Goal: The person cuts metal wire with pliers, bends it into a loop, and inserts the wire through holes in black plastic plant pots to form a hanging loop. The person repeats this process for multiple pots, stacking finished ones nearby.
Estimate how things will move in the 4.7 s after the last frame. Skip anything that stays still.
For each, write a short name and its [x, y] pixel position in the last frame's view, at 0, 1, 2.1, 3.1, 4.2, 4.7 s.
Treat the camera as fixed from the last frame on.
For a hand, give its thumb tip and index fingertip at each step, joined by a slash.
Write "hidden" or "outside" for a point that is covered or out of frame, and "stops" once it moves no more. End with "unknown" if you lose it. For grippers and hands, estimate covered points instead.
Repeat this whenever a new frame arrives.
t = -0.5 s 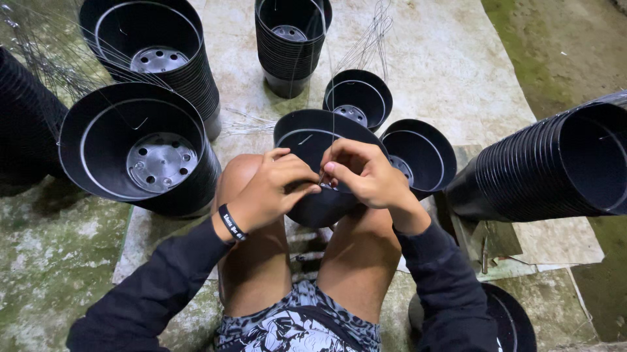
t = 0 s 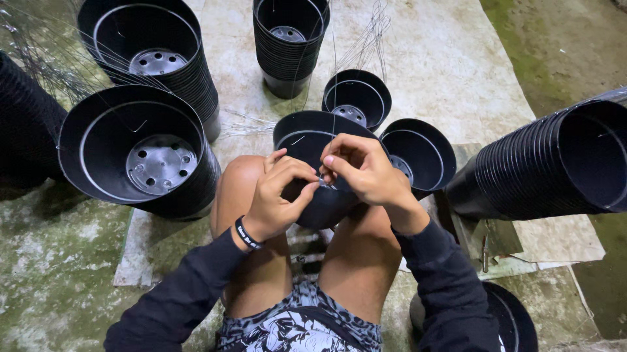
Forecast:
black plastic plant pot: [328, 166] [330, 166] [328, 167] [330, 165] [342, 201] [333, 192]
thin metal wire hanger: [333, 122] [325, 119] [323, 119] [321, 123] [433, 97] [352, 108]
left hand: [314, 186]/[311, 182] [319, 175]/[316, 172] [317, 182]/[312, 180] [317, 178]/[315, 177] [271, 170]/[268, 120] [305, 195]/[299, 185]
right hand: [326, 160]/[324, 162] [306, 194]/[326, 183] [319, 191]/[322, 192] [316, 191]/[321, 185] [429, 170]/[423, 177] [411, 135]/[408, 120]

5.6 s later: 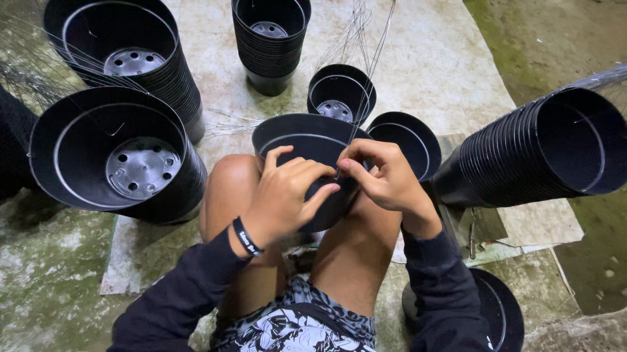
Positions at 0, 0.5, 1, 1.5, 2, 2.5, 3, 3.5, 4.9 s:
black plastic plant pot: [313, 168] [313, 168] [313, 169] [314, 168] [314, 168] [314, 169] [315, 166] [313, 167] [333, 178]
thin metal wire hanger: [361, 112] [349, 113] [351, 115] [347, 116] [344, 116] [352, 115] [348, 119] stops
left hand: [333, 187]/[328, 176] [335, 185]/[334, 183] [331, 174]/[331, 164] [338, 170]/[332, 171] [335, 169]/[332, 169] [333, 178]/[330, 176] [334, 176]/[331, 178] [331, 177]/[327, 177] [325, 224]/[313, 197]
right hand: [344, 163]/[344, 165] [340, 155]/[342, 165] [342, 154]/[342, 158] [334, 196]/[344, 177] [347, 181]/[344, 176] [334, 188]/[334, 188] [341, 197]/[343, 184] [329, 194]/[332, 189] [378, 212]/[382, 168]

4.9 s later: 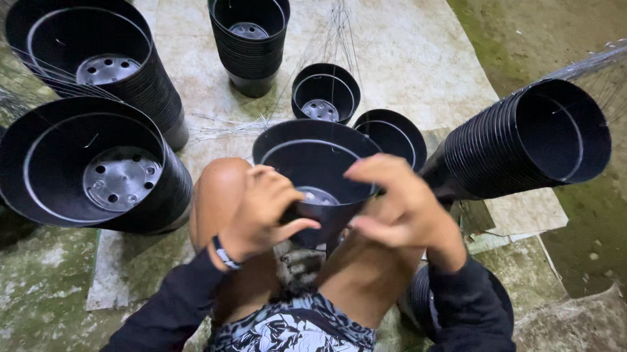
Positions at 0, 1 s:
black plastic plant pot: [316, 180] [312, 196]
thin metal wire hanger: [328, 122] [330, 109]
left hand: [311, 227]/[297, 200] [337, 42]/[341, 62]
right hand: [362, 213]/[363, 169] [298, 247]/[294, 225]

